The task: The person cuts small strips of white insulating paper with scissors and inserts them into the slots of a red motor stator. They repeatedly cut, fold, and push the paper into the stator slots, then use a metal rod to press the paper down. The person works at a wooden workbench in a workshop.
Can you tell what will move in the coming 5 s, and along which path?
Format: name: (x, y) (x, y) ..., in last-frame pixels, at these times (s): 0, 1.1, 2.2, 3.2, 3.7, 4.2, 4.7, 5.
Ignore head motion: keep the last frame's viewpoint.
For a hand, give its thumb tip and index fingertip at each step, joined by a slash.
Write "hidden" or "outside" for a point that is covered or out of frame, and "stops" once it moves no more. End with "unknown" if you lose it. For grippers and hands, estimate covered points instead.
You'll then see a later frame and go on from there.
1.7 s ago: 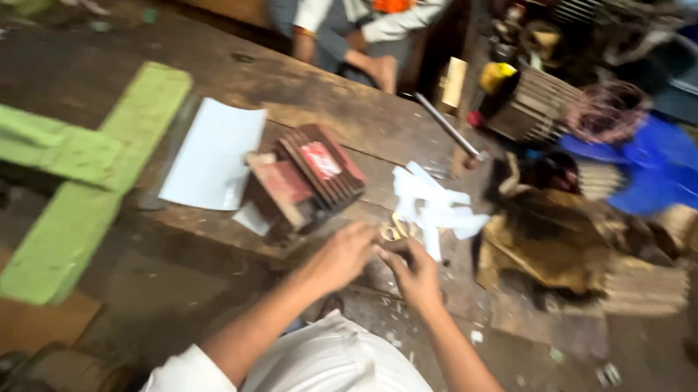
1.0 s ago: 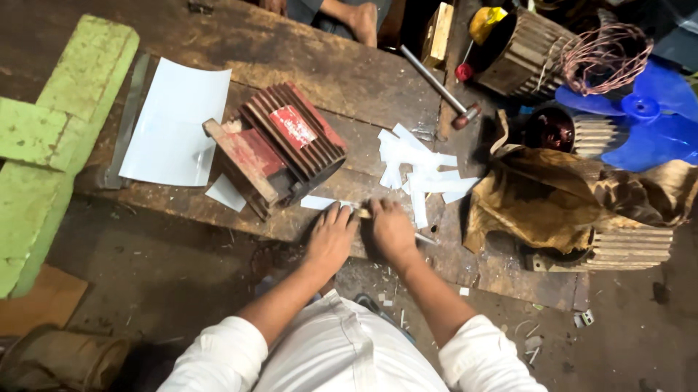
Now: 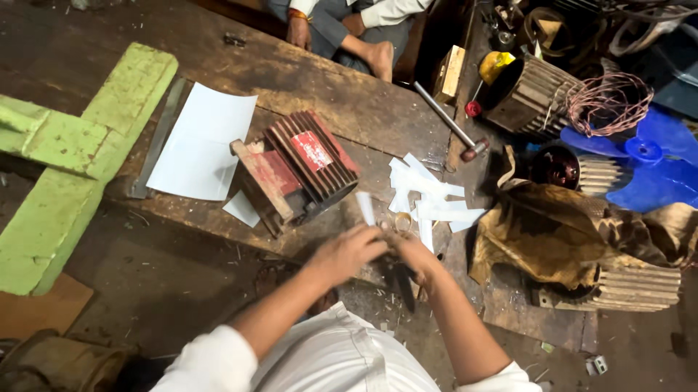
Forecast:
red finned motor stator: (297, 169) (297, 169) (297, 169) (306, 166) (320, 179) (320, 189) (304, 178) (293, 164)
white insulating paper strip: (365, 208) (337, 220) (346, 224) hidden hidden hidden hidden (265, 168)
left hand: (371, 254)/(382, 246) (374, 238)/(376, 232) (364, 258)/(369, 247) (303, 165)/(300, 154) (310, 139)/(295, 107) (321, 141)/(297, 125) (312, 145)/(290, 125) (345, 208)/(336, 158)
right hand: (380, 224)/(373, 233) (397, 232)/(405, 225) (392, 231)/(390, 221) (422, 47)/(443, 1) outside (376, 210)/(381, 202) (386, 236)/(387, 238) (379, 238)/(380, 240)

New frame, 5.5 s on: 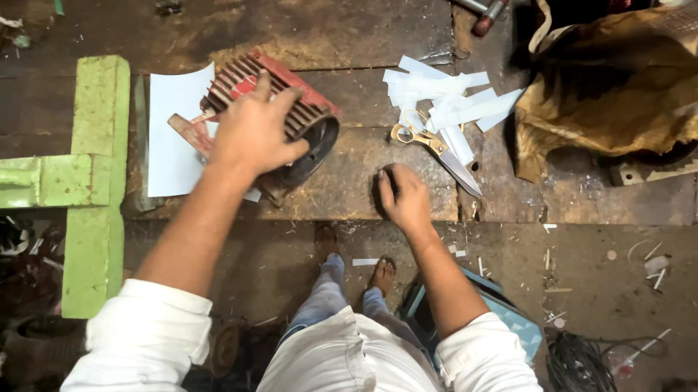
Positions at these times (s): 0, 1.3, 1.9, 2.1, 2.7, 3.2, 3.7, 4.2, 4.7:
red finned motor stator: (269, 125) (247, 98) (253, 100) (259, 102) (262, 101) (262, 103) (265, 104) (266, 109) (261, 111)
long metal rod with handle (screwdriver): hidden hidden hidden hidden hidden outside (346, 113) (351, 180) (352, 226)
left hand: (299, 146)/(295, 90) (213, 74)/(217, 30) (220, 79)/(222, 32) (229, 87)/(229, 36) (229, 82)/(229, 35) (226, 77)/(224, 37) (229, 78)/(221, 35) (252, 97)/(236, 43) (310, 135)/(292, 90)
right hand: (384, 174)/(387, 173) (368, 178)/(377, 177) (367, 177)/(377, 177) (367, 177)/(375, 176) (369, 177)/(378, 173) (315, 79)/(324, 49) (382, 151)/(382, 129) (415, 254)/(412, 227) (399, 277)/(397, 263)

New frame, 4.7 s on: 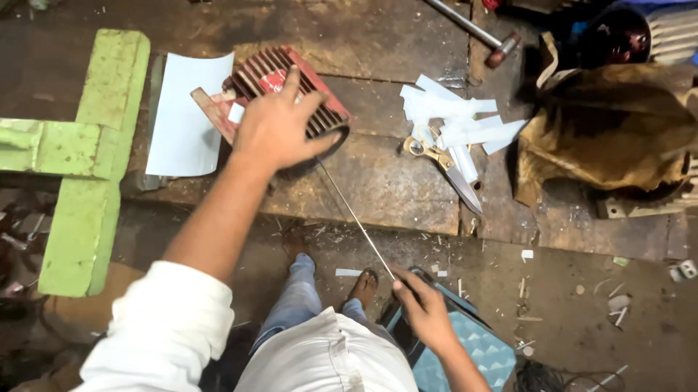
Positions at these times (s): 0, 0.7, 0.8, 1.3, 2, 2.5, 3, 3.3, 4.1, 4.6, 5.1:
red finned motor stator: (279, 109) (287, 115) (288, 115) (284, 139) stops
white insulating paper strip: (236, 112) (191, 92) (190, 95) (188, 127) hidden hidden hidden hidden hidden hidden hidden
long metal rod with handle (screwdriver): (362, 229) (349, 220) (349, 218) (354, 231) (360, 223) (356, 231) (346, 225) (349, 232) (351, 221) (357, 228) (349, 227)
left hand: (331, 137)/(320, 92) (287, 66)/(251, 58) (287, 66)/(251, 55) (276, 93)/(242, 78) (279, 92)/(257, 76) (276, 92)/(254, 78) (273, 94)/(252, 75) (274, 94)/(254, 75) (275, 95)/(254, 76) stops
right hand: (397, 285)/(394, 272) (372, 274)/(373, 256) (372, 275)/(374, 256) (381, 285)/(383, 265) (393, 261)/(386, 250) (385, 276)/(385, 262) (372, 276)/(372, 258) (379, 281)/(372, 273) (376, 257)/(377, 244) (386, 274)/(388, 260) (372, 252)/(368, 264)

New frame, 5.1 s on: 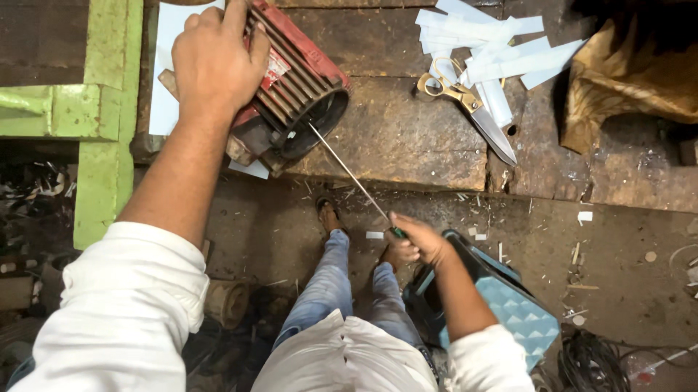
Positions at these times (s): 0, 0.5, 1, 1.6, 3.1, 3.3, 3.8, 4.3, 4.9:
long metal rod with handle (screwdriver): (354, 181) (350, 200) (341, 198) (337, 199) (341, 191) (337, 189) (338, 191) (375, 213) (341, 200)
left hand: (258, 34)/(240, 7) (257, 34)/(238, 7) (257, 35)/(237, 7) (257, 37)/(233, 5) (252, 34)/(231, 8) (253, 35)/(228, 8) (250, 34)/(229, 6) (247, 37)/(226, 13) (242, 36)/(226, 12)
right hand: (389, 209)/(385, 223) (394, 257)/(389, 253) (373, 252)/(359, 254) (368, 248)/(370, 241) (377, 236)/(375, 249) (368, 230)/(369, 235) (371, 233)/(365, 246) (387, 250)/(385, 251) (374, 255)/(378, 254)

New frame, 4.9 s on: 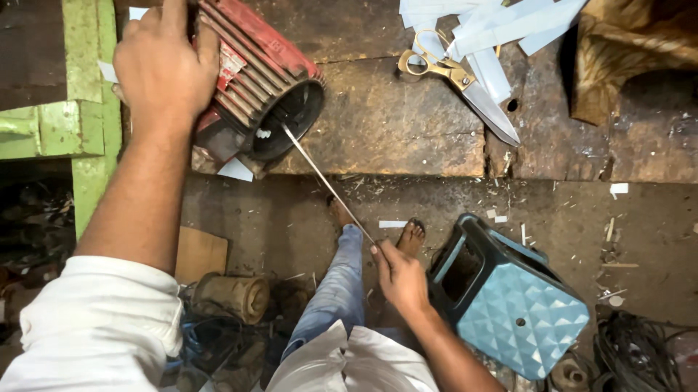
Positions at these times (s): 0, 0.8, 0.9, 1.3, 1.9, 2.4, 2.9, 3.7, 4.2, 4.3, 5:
long metal rod with handle (screwdriver): (336, 195) (344, 174) (345, 170) (356, 179) (332, 196) (326, 187) (330, 193) (330, 187) (327, 184) (332, 190) (327, 186)
right hand: (375, 250)/(379, 249) (422, 227)/(366, 162) (423, 227)/(372, 172) (432, 238)/(382, 185) (395, 268)/(378, 228) (373, 261)/(364, 225) (376, 262)/(366, 226) (364, 234)/(355, 211) (375, 242)/(361, 209) (370, 241)/(360, 215) (360, 231)/(355, 206)

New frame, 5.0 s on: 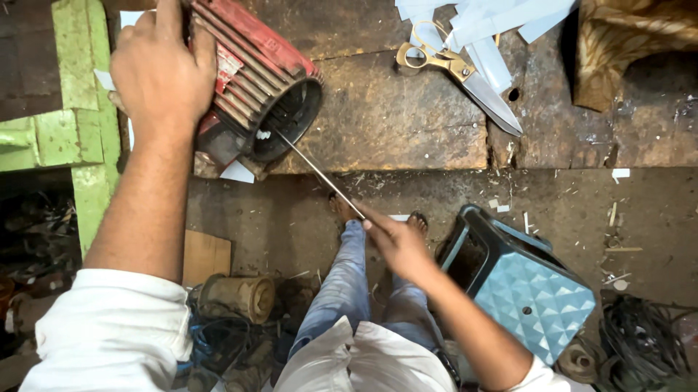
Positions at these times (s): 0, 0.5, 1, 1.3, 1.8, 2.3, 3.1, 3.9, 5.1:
red finned motor stator: (240, 81) (239, 82) (240, 83) (239, 81) (239, 83) (240, 82) (239, 81) (240, 80) (221, 77)
long metal rod with handle (screwdriver): (328, 183) (330, 185) (333, 189) (327, 181) (326, 179) (324, 186) (327, 178) (330, 181) (395, 143)
left hand: (196, 35)/(172, 9) (198, 36)/(172, 4) (194, 38)/(175, 14) (193, 39)/(174, 14) (195, 36)/(176, 14) (196, 37)/(175, 11) (197, 35)/(170, 2) (195, 38)/(172, 6) (164, 36)/outside
right hand: (364, 227)/(357, 202) (365, 232)/(356, 210) (375, 241)/(367, 217) (373, 233)/(357, 208) (371, 229)/(356, 203) (361, 240)/(357, 216) (383, 235)/(362, 207) (369, 232)/(360, 205) (450, 182)/(448, 164)

